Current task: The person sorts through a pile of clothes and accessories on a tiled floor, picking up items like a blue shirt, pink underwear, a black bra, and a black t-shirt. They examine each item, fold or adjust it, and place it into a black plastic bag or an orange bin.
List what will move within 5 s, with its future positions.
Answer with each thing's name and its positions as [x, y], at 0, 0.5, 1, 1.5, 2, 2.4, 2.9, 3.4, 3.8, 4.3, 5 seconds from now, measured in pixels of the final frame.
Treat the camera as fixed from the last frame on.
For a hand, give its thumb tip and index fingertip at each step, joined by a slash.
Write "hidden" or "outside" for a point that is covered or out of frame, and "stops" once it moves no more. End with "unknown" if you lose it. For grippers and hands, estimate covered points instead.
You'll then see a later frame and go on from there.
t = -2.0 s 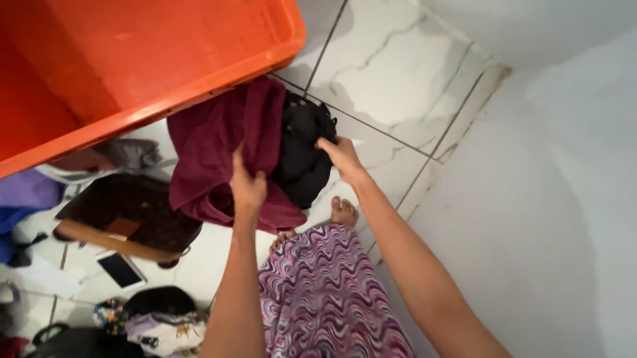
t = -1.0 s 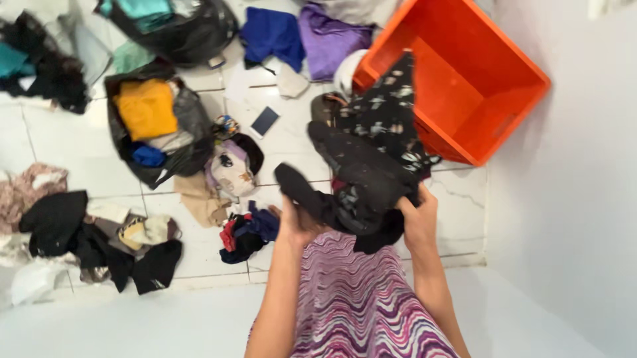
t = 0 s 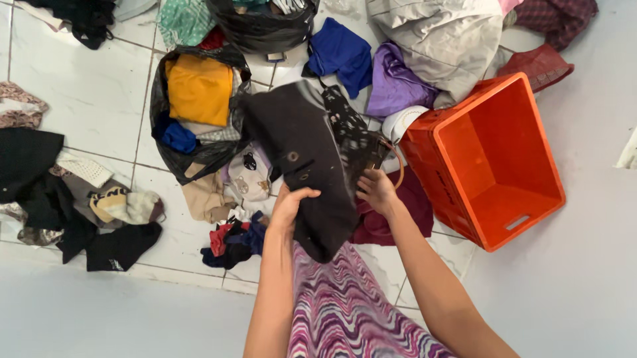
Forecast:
black sweatshirt with grey lettering: [304, 164] [304, 203] [378, 204] [321, 195] [296, 207] [315, 210] [317, 220] [296, 227] [296, 230] [308, 154] [264, 132]
black floral garment: [346, 121] [351, 105] [311, 211] stops
black plastic bag: [199, 112] [199, 112] [199, 112] [199, 112] [199, 112] [199, 112] [199, 112] [199, 112] [199, 112] [199, 112] [239, 151]
left hand: [313, 194]/[311, 178] [290, 237]/[302, 224] [362, 261]/[380, 247] [279, 209]/[272, 181] [224, 220]/[230, 182] [236, 177]/[207, 145] [303, 205]/[251, 174] [235, 211]/[261, 196] [240, 210]/[273, 196] [225, 174]/[189, 168] [222, 200]/[227, 197]
right hand: [378, 164]/[362, 169] [365, 164]/[336, 177] [363, 173]/[328, 176] [366, 179]/[328, 179] [364, 186]/[326, 186] [356, 180]/[321, 179] [349, 189]/[314, 188] [344, 178]/[316, 171] [306, 215]/[317, 204] [332, 146]/[319, 141] [274, 127]/[271, 116]

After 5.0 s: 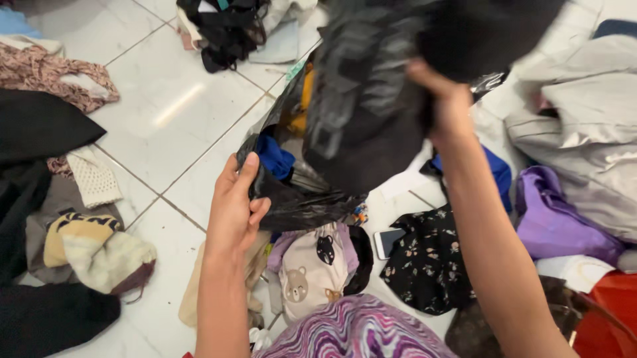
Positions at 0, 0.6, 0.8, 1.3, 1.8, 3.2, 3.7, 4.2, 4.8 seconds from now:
black sweatshirt with grey lettering: [383, 89] [301, 180] [291, 179] [297, 174] [283, 176] [255, 152] [254, 160] [269, 160] [251, 150]
black plastic bag: [294, 164] [317, 159] [316, 160] [300, 161] [299, 158] [290, 162] [276, 159] [282, 153] [290, 157]
left hand: [252, 154]/[260, 159] [228, 157]/[245, 161] [228, 156]/[243, 160] [222, 167]/[226, 162] [259, 185]/[223, 158] [207, 155]/[186, 148] [176, 152]/[172, 153] [221, 146]/[199, 130] [379, 191]/[355, 165]
right hand: [414, 71]/[412, 62] [301, 188]/[303, 156] [287, 186]/[288, 132] [250, 182]/[258, 165] [307, 224]/[309, 167] [248, 106]/[258, 78] [236, 151]/[238, 153] [236, 145]/[239, 129] [386, 265]/[427, 233]

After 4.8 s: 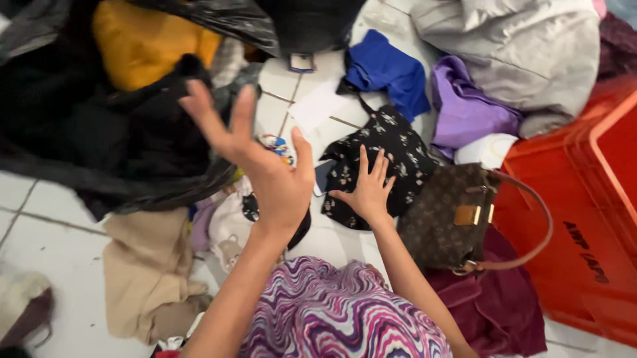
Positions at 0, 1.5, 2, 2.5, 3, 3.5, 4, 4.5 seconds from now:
black floral garment: [376, 167] outside [130, 90] [95, 73] [144, 73] [339, 51] [401, 30] [395, 38]
black plastic bag: [124, 114] [140, 128] [173, 101] [131, 108] [149, 105] [337, 64] [366, 59] [369, 57]
left hand: [294, 125]/[241, 97] [166, 28]/[121, 11] [25, 41]/[36, 43] [153, 43]/[92, 7] [226, 115]/[146, 16] [352, 106]/[374, 36] [393, 107]/[420, 22] [325, 97]/[325, 60]
right hand: [334, 198]/[367, 150] [317, 5]/outside [125, 72]/[115, 33] [104, 19]/[100, 0] outside/[251, 25] [487, 18]/[481, 43] [435, 72]/[496, 36] [411, 79]/[435, 69]

